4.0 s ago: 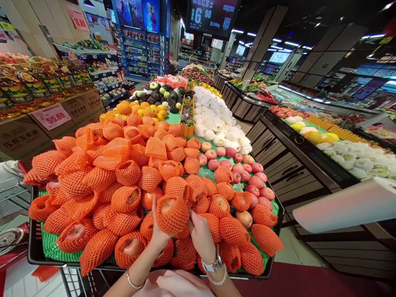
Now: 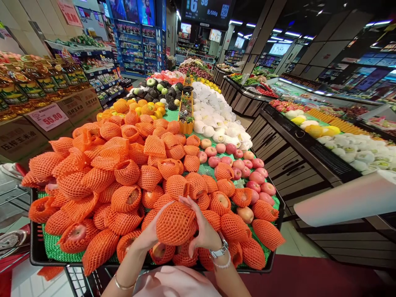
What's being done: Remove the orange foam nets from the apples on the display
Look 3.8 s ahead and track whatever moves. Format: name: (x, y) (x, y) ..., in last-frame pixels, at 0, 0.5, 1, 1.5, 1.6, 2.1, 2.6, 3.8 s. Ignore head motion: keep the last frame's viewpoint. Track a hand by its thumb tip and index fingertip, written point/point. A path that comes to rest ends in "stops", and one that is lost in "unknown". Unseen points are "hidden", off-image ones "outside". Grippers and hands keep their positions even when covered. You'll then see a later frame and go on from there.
apple in orange foam net: (176, 223) (185, 218) (211, 160) (206, 170) stops
orange foam net: (110, 155) (110, 155) (110, 155) (110, 155) (110, 155) (100, 173) (162, 216) (174, 220)
right hand: (181, 258)/(187, 198) (184, 233)/(184, 203) (206, 168)/(215, 156) (203, 169)/(205, 164) (205, 166)/(205, 161) (189, 194)/(184, 186) (171, 214)/(172, 207) (181, 219)/(176, 213)

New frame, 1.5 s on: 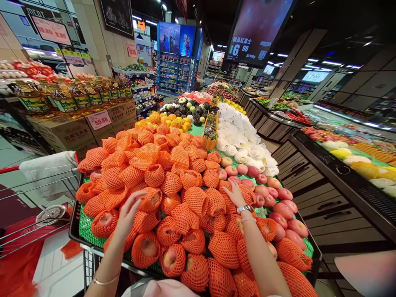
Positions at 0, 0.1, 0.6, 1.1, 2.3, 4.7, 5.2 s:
orange foam net: (142, 159) (142, 159) (137, 170) (182, 221) (189, 230) (173, 221) (169, 221)
left hand: (141, 199)/(147, 194) (135, 188)/(140, 182) (135, 181)/(136, 176) (177, 215)/(180, 209) (178, 237)/(179, 218) (167, 221)/(167, 217) unknown
right hand: (223, 185)/(226, 181) (226, 183)/(226, 178) (211, 206)/(205, 198) (192, 221)/(193, 214) (197, 231)/(194, 223) unknown

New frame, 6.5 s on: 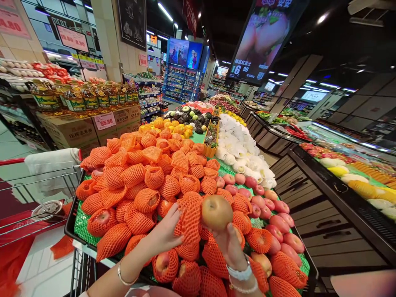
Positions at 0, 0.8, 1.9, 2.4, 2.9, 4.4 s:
orange foam net: (189, 218) (194, 228) (190, 219) (187, 214) (186, 213) (181, 221)
yellowish-red apple: (217, 212) (202, 219) (192, 220) (187, 215) (186, 214) (183, 220)
left hand: (179, 235)/(189, 213) (187, 236)/(195, 215) (186, 229)/(188, 226) (183, 224)/(181, 211) (183, 223)/(179, 209) (179, 222)/(169, 206)
right hand: (226, 220)/(215, 207) (204, 226)/(204, 209) (206, 226)/(203, 218) (201, 230)/(195, 217) (198, 231)/(195, 233) (210, 231)/(207, 226)

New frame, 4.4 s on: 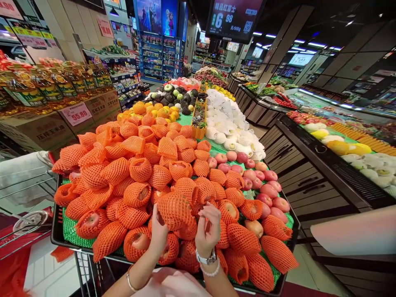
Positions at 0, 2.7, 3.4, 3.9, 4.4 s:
left hand: (172, 212)/(160, 197) (162, 210)/(166, 198) unknown
right hand: (203, 216)/(199, 213) (181, 222)/(190, 199) (176, 221)/(171, 208) (192, 226)/(186, 203) (197, 225)/(190, 201)

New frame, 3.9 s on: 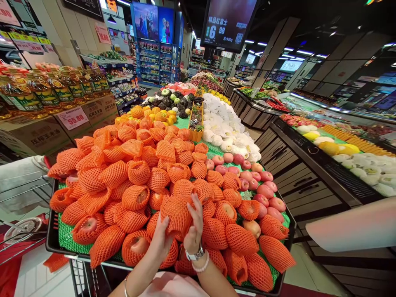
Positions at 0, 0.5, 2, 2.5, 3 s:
orange foam net: (176, 215) (177, 216) (160, 222) (157, 217) (167, 211)
yellowish-red apple: (176, 215) (177, 216) (160, 222) (157, 217) (167, 211)
right hand: (190, 227)/(184, 204) (196, 226)/(189, 202) (159, 230)/(160, 205) (147, 231)/(158, 201) (168, 220)/(174, 199)

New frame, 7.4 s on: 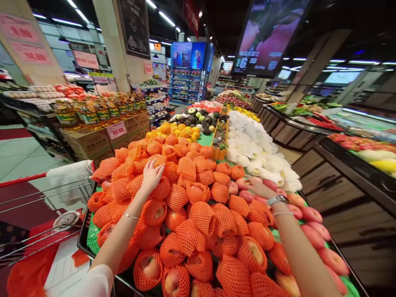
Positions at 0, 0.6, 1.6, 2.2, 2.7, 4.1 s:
orange foam net: (156, 163) (172, 181) outside outside outside outside
left hand: (161, 169)/(163, 166) (151, 184)/(156, 175) (218, 286)/(227, 275) outside outside outside
right hand: (241, 185)/(240, 178) (216, 255)/(213, 235) outside outside unknown

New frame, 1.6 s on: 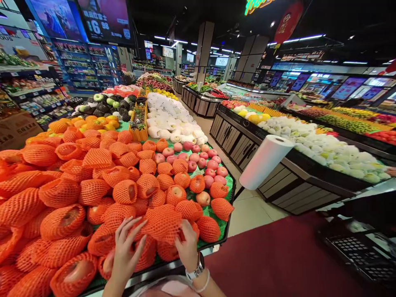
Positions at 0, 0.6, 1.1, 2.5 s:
orange foam net: (162, 224) (201, 221) (211, 229) (198, 238)
left hand: (144, 235)/(147, 222) (180, 221)/(176, 222) (196, 231)/(194, 231) (201, 239)/(196, 231)
right hand: (179, 234)/(173, 229) (203, 228)/(200, 223) unknown

